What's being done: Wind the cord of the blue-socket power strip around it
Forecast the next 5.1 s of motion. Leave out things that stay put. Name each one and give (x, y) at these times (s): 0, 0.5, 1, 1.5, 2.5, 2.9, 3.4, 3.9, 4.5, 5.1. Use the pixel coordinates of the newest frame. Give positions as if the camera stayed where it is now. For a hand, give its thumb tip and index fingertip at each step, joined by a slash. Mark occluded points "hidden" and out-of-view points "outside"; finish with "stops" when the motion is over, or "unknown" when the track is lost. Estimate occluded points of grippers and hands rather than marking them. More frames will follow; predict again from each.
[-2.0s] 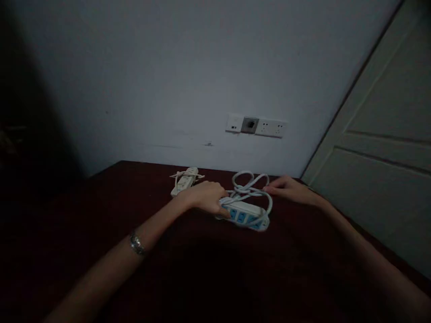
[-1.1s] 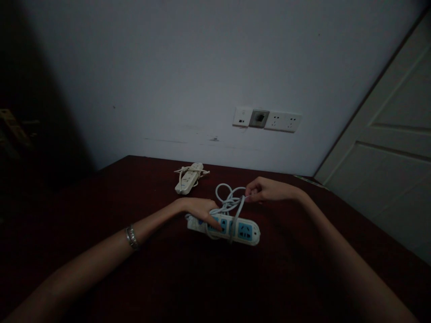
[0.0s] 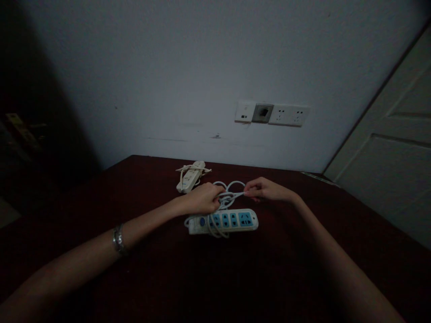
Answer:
white power strip with blue sockets and cord: (223, 222) (224, 221) (223, 216) (222, 216) (224, 209) (219, 204) (223, 182) (220, 167) (225, 171) (225, 173)
left hand: (218, 201)/(223, 201) (210, 204)/(216, 201) (222, 206)/(208, 209) (223, 209)/(225, 206) (219, 196)/(220, 199) (218, 188)/(219, 191) (220, 178)/(221, 177) (210, 167)/(210, 170) (216, 173)/(217, 176) (224, 175)/(223, 176)
right hand: (244, 195)/(247, 199) (245, 198)/(249, 203) (241, 198)/(244, 202) (242, 198)/(245, 202) (243, 187)/(247, 204) (236, 195)/(234, 203) (230, 185)/(235, 178) (231, 179)/(231, 167) (234, 181)/(236, 169) (237, 180)/(239, 172)

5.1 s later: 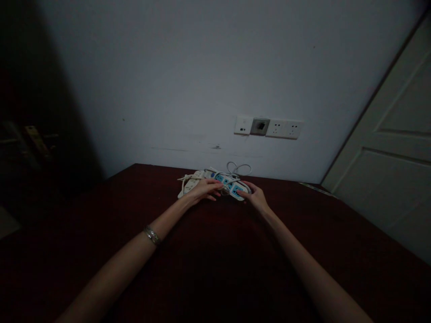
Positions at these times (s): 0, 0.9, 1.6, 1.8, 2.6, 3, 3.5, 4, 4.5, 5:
white power strip with blue sockets and cord: (226, 183) (226, 176) (215, 165) (218, 169) (227, 180) (222, 181) (224, 188) stops
left hand: (224, 185)/(223, 186) (204, 162)/(216, 174) (202, 168)/(204, 164) (202, 166)/(206, 164) (201, 167)/(206, 170) (181, 161)/(185, 159) (184, 163)/(187, 160) (186, 166)/(188, 164) (184, 169)/(186, 167) (174, 177)/(176, 179)
right hand: (237, 191)/(239, 182) (238, 188)/(238, 178) (230, 192)/(231, 190) (228, 196)/(230, 188) (235, 181)/(234, 185) (227, 183)/(224, 185) (228, 190)/(227, 189) (226, 198)/(228, 196) (247, 207)/(239, 201) unknown

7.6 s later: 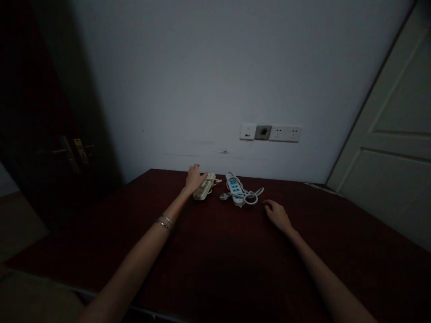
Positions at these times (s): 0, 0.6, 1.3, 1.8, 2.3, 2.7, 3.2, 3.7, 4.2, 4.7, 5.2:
white power strip with blue sockets and cord: (236, 189) (236, 189) (236, 190) (240, 178) (255, 158) (262, 153) (258, 160) (263, 155) (271, 153) (266, 153) (262, 155)
left hand: (208, 174)/(201, 167) (228, 194)/(226, 190) (232, 186)/(230, 193) (232, 173)/(232, 180) (223, 162)/(224, 165) (229, 169)/(232, 168) (226, 166)/(230, 162) (224, 161)/(226, 160) (234, 175)/(236, 173) (239, 182)/(243, 182) (243, 181)/(241, 182)
right hand: (266, 205)/(262, 203) (249, 189)/(252, 186) (235, 193)/(239, 194) (238, 183)/(242, 178) (248, 165)/(254, 159) (252, 161)/(259, 157) (249, 161)/(251, 161) (253, 159)/(256, 156) (259, 158)/(261, 154) (253, 159)/(258, 155) (249, 160)/(256, 157)

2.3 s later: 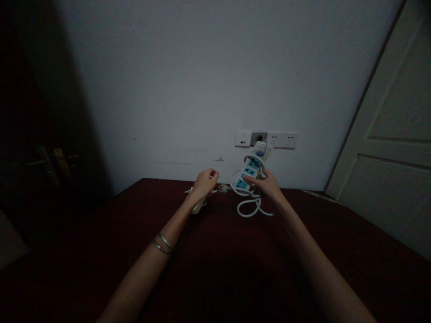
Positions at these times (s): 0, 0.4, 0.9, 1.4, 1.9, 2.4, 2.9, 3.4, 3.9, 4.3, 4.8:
white power strip with blue sockets and cord: (251, 168) (259, 163) (255, 170) (260, 165) (269, 163) (263, 163) (259, 165) (263, 163) (240, 179) (243, 177) (240, 179)
left hand: (218, 173)/(219, 175) (224, 181)/(227, 179) (221, 178)/(225, 173) (219, 171)/(220, 171) (229, 187)/(232, 185) (235, 194)/(239, 194) (239, 194)/(237, 195) (234, 188)/(232, 192) (226, 176)/(228, 175) (226, 183)/(228, 180) (224, 201)/(225, 200)
right hand: (244, 177)/(251, 169) (249, 172)/(255, 167) (246, 172)/(248, 171) (249, 169)/(253, 166) (256, 169)/(258, 165) (250, 170)/(255, 166) (246, 171)/(253, 167) (248, 172)/(259, 164) (230, 183)/(236, 172) (235, 183)/(241, 172) (232, 186)/(237, 174)

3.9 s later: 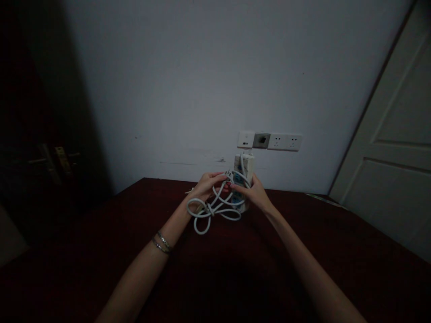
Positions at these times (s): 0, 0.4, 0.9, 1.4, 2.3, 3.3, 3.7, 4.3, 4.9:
white power strip with blue sockets and cord: (243, 181) (246, 179) (243, 182) (252, 180) (265, 201) (243, 221) (246, 220) stops
left hand: (229, 178)/(231, 177) (228, 185)/(230, 182) (226, 203)/(227, 203) (228, 194)/(232, 190) (172, 150)/(171, 150) (228, 166)/(232, 165) (239, 174)/(242, 173) (238, 177)/(241, 175) (242, 178)/(241, 176)
right hand: (233, 185)/(238, 174) (237, 185)/(244, 174) (234, 188)/(240, 176) (243, 184)/(251, 175) (262, 190)/(263, 193) (236, 210)/(239, 214) unknown

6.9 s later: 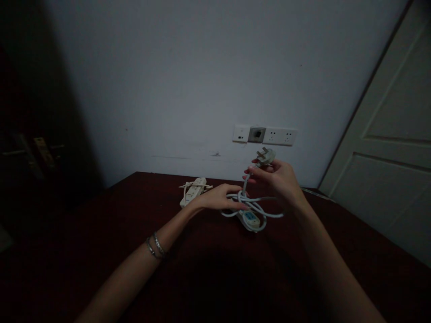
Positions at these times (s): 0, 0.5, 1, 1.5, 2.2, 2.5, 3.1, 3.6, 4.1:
left hand: (245, 207)/(251, 201) (229, 188)/(235, 183) (228, 201)/(234, 197) (231, 212)/(239, 202) (234, 202)/(239, 188) (239, 200)/(242, 174) (240, 195)/(243, 171) (240, 191)/(239, 175) (238, 192)/(239, 188)
right hand: (249, 166)/(253, 162) (254, 164)/(258, 163) (248, 170)/(253, 170) (244, 178)/(249, 176) (244, 181)/(250, 180) (242, 182)/(246, 181) (238, 186)/(245, 181) (241, 184)/(247, 181) (239, 184)/(242, 184)

